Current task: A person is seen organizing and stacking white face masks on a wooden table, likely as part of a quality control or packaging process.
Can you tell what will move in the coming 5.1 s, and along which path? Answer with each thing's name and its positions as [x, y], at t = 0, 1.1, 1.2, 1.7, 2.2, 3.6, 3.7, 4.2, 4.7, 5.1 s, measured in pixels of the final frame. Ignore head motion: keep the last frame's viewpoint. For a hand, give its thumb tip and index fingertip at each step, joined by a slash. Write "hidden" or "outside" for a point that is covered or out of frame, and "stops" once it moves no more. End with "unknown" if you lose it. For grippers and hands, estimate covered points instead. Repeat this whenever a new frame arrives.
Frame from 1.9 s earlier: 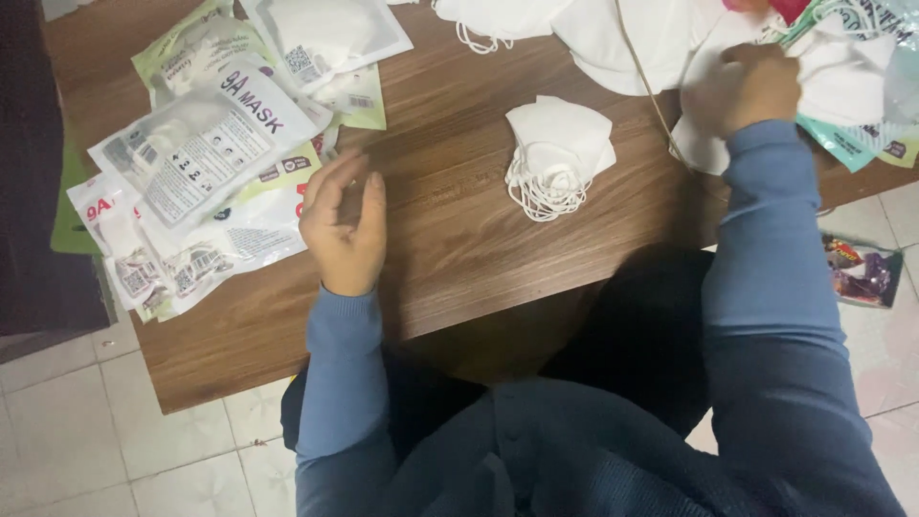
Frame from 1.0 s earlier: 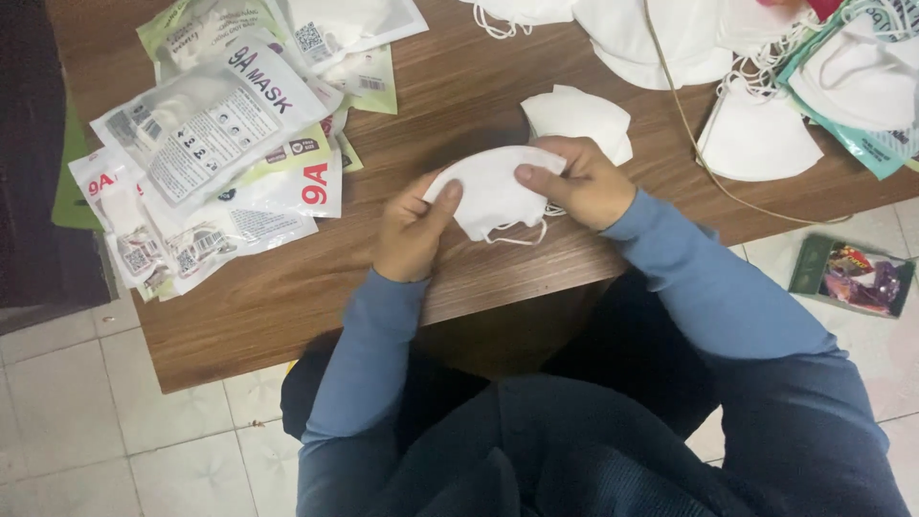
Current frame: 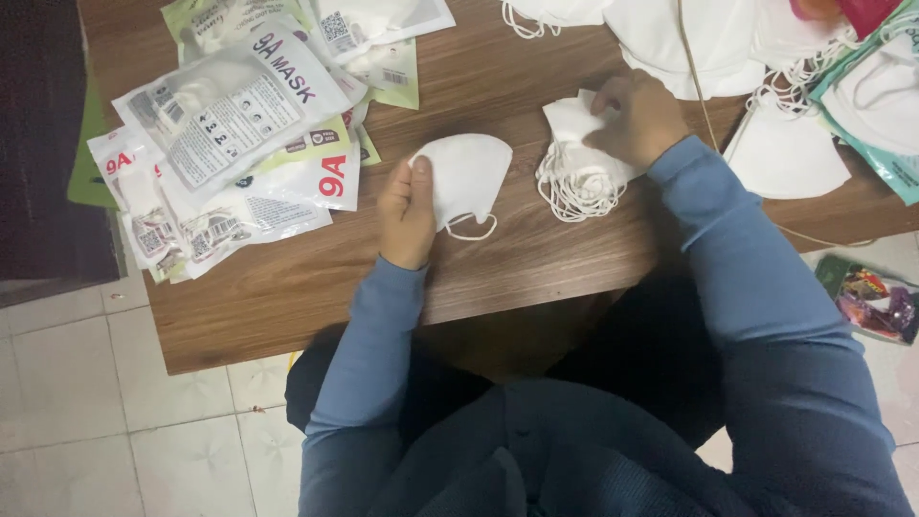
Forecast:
stack of white face masks: [465, 174] [505, 203] [506, 202] [469, 177] [463, 174] [469, 188] [465, 184] [497, 196] [468, 178] [461, 175]
white folded face mask: [582, 136] [491, 193] [492, 190] hidden hidden hidden hidden hidden hidden hidden
white folded face mask: hidden [597, 126] [597, 126] [581, 140] [581, 144] [504, 176] [508, 168] [500, 193] hidden hidden
white folded face mask: hidden hidden hidden hidden hidden hidden hidden [599, 131] [588, 149] [577, 146]
left hand: [423, 162]/[440, 153] [474, 175]/[481, 163] [473, 178]/[481, 166] [440, 169]/[442, 154] [442, 170]/[444, 154] [447, 169]/[459, 158] [444, 167]/[455, 157] [470, 182]/[472, 163] [439, 168]/[439, 153] [439, 167]/[436, 149]
right hand: [588, 143]/[598, 110] [512, 184]/[513, 179] [508, 183]/[509, 179] [585, 134]/[599, 100] [589, 132]/[600, 110] [536, 139]/[533, 137] [542, 138]/[540, 135] [520, 158]/[518, 151] [586, 144]/[599, 96] [576, 131]/[592, 117]

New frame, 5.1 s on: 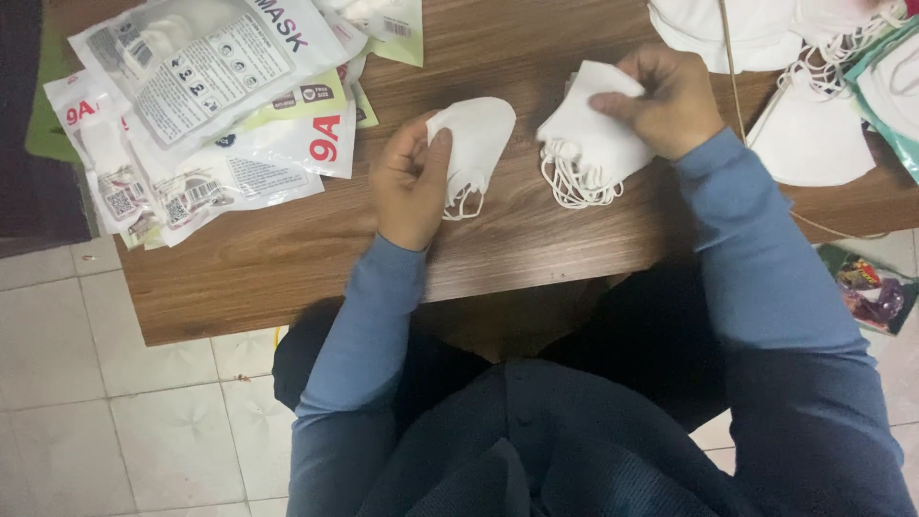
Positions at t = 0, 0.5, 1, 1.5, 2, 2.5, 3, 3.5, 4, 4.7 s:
stack of white face masks: [471, 146] [517, 182] [507, 180] [509, 177] [494, 159] [483, 153] [509, 174] [491, 163] [486, 162] [514, 184]
white folded face mask: [596, 119] [532, 185] hidden hidden hidden hidden hidden hidden hidden hidden
white folded face mask: hidden [626, 112] [626, 112] [606, 129] [595, 139] [593, 124] [531, 195] hidden hidden hidden
white folded face mask: hidden hidden hidden hidden hidden hidden [610, 119] [610, 119] [598, 128] [546, 187]
left hand: [447, 136]/[445, 116] [493, 158]/[497, 142] [491, 164]/[491, 140] [481, 164]/[495, 148] [460, 150]/[470, 125] [463, 145]/[467, 124] [511, 166]/[505, 148] [467, 146]/[467, 138] [464, 142]/[464, 132] [491, 154]/[499, 158]
right hand: [594, 103]/[613, 88] [521, 171]/[529, 158] [507, 171]/[527, 123] [540, 128]/[539, 119] [584, 135]/[607, 89] [596, 106]/[610, 69] [516, 193]/[525, 169] [596, 122]/[610, 77] [596, 119]/[608, 96] [523, 171]/[526, 160]

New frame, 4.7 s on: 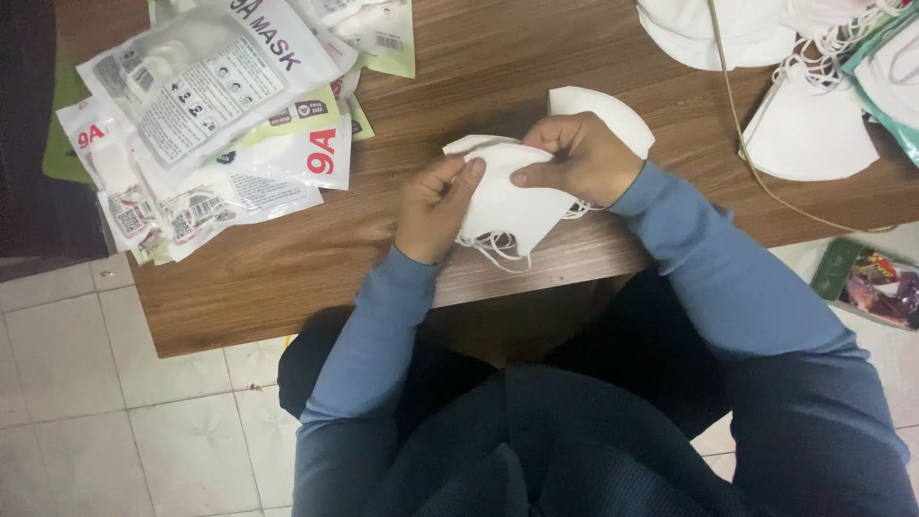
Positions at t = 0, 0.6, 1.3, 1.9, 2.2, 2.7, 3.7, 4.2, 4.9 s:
stack of white face masks: [505, 190] [488, 171] [488, 173] [476, 178] [509, 188] [497, 173] [497, 174] [488, 168] [507, 188]
white folded face mask: [606, 115] [606, 115] [585, 139] [539, 174] [518, 188] hidden hidden hidden hidden
white folded face mask: hidden hidden hidden hidden [590, 125] [590, 125] [584, 146] [584, 133] [524, 191]
left hand: [481, 161]/[490, 165] [452, 150]/[459, 139] [453, 151]/[463, 150] [459, 154]/[468, 150] [476, 153]/[485, 156] [462, 156]/[467, 145] [463, 155]/[471, 148] [452, 151]/[455, 140] [472, 161]/[481, 152]
right hand: [514, 177]/[517, 165] [593, 119]/[607, 92] [605, 120]/[614, 102] [549, 150]/[553, 140] [519, 167]/[522, 154] [582, 114]/[600, 90] [597, 126]/[601, 116] [605, 108]/[617, 101] [532, 168]/[532, 150]

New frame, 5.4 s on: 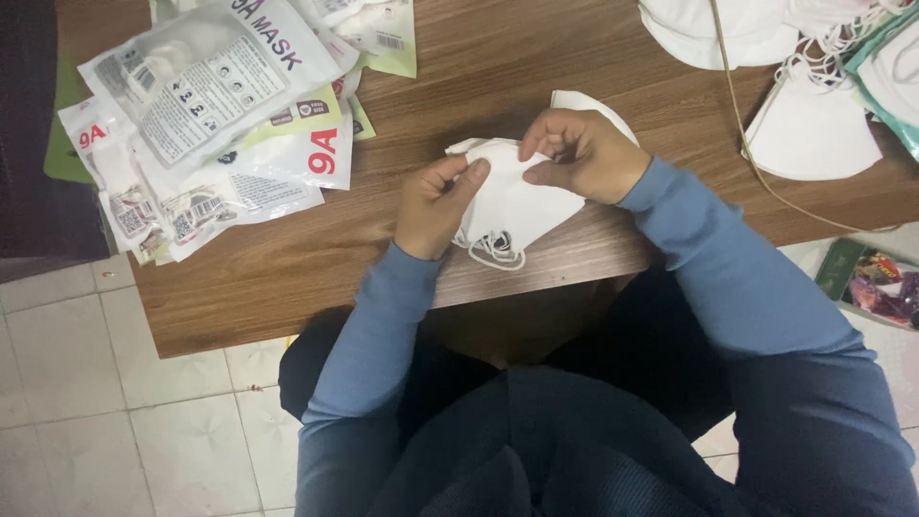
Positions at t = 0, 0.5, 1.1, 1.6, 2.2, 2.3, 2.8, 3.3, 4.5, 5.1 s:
stack of white face masks: [510, 194] [482, 170] [478, 168] [479, 169] [478, 167] [479, 168] [480, 169] [482, 170] [507, 192] [498, 182]
white folded face mask: [596, 112] [596, 112] [577, 144] [571, 140] [571, 145] [571, 145] [575, 149] [578, 154] [529, 200] hidden
white folded face mask: hidden hidden hidden hidden hidden hidden hidden hidden [569, 109] [562, 135]
left hand: [486, 161]/[492, 164] [456, 152]/[460, 145] [454, 151]/[457, 142] [455, 150]/[458, 139] [455, 150]/[457, 140] [455, 150]/[458, 139] [457, 151]/[462, 144] [460, 153]/[463, 145] [478, 156]/[483, 157] [471, 159]/[475, 150]
right hand: [527, 172]/[521, 154] [584, 121]/[604, 91] [601, 114]/[599, 104] [598, 100]/[595, 93] [582, 126]/[581, 97] [582, 127]/[585, 98] [586, 125]/[590, 104] [584, 129]/[591, 107] [519, 170]/[521, 161] [560, 115]/[573, 104]

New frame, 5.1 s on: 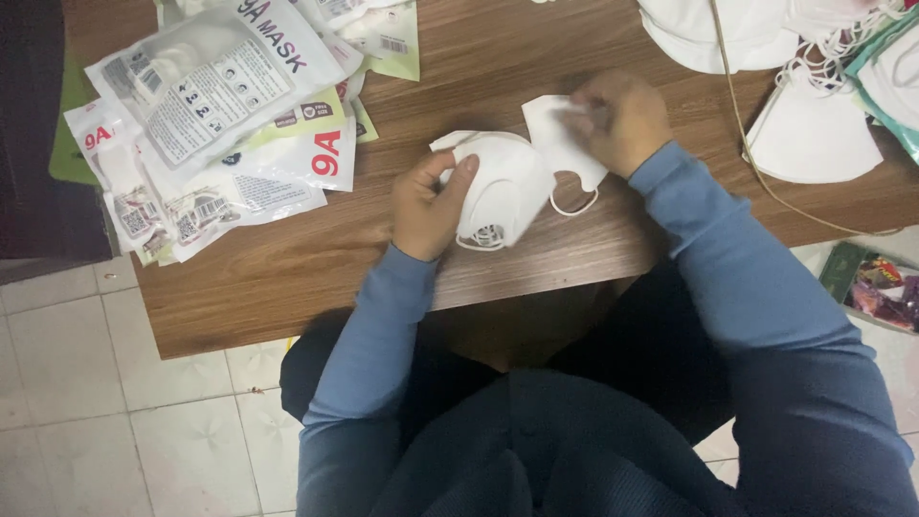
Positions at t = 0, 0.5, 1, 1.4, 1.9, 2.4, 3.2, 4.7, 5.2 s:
stack of white face masks: [500, 184] [496, 184] [478, 175] [516, 186] [423, 143] [396, 148] [432, 195] [505, 187] [506, 189]
white folded face mask: [563, 138] [571, 143] [545, 172] [531, 186] hidden hidden hidden hidden hidden
white folded face mask: hidden hidden [431, 135] [431, 135] [489, 164] [512, 131] [596, 135] [616, 121] [609, 104]
left hand: [473, 161]/[476, 153] [464, 156]/[467, 147] [463, 149]/[474, 146] [484, 153]/[487, 144] [376, 136]/[373, 126] [331, 131]/[331, 110] [386, 159]/[389, 167] [471, 184]/[469, 163] [470, 180]/[472, 165]
right hand: [560, 118]/[574, 107] [575, 128]/[585, 112] [544, 162]/[545, 147] [519, 176]/[525, 164] [507, 148]/[507, 128] [483, 200]/[488, 171] [613, 130]/[625, 106] [656, 109]/[669, 109] [666, 88]/[674, 91]

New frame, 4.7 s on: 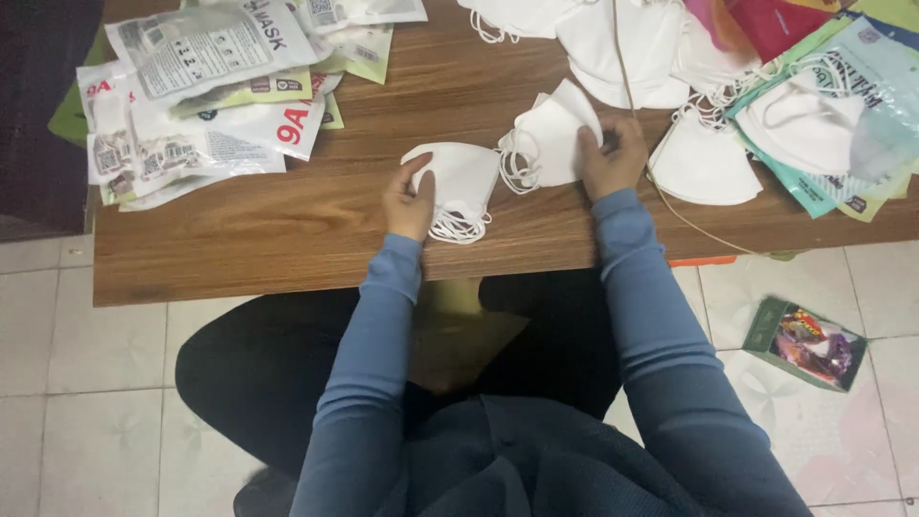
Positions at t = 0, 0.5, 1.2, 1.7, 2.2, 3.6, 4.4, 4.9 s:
stack of white face masks: [459, 182] [458, 181] [467, 188] [468, 203] [455, 220] [473, 202] [470, 202] [477, 200]
white folded face mask: [574, 115] [578, 110] [592, 121] [558, 183] [466, 216] hidden hidden hidden
left hand: [429, 175]/[429, 156] [428, 169]/[430, 154] [434, 181]/[435, 165] [438, 170]/[446, 169] [438, 178]/[443, 177] [445, 165]/[452, 172] [450, 161]/[453, 169] [445, 168]/[447, 170]
right hand: [589, 127]/[598, 127] [599, 114]/[605, 117] [617, 118]/[615, 128] [573, 156]/[573, 161] [469, 190]/[475, 191] [494, 195]/[502, 165] [482, 206]/[491, 161] [557, 142]/[582, 113]

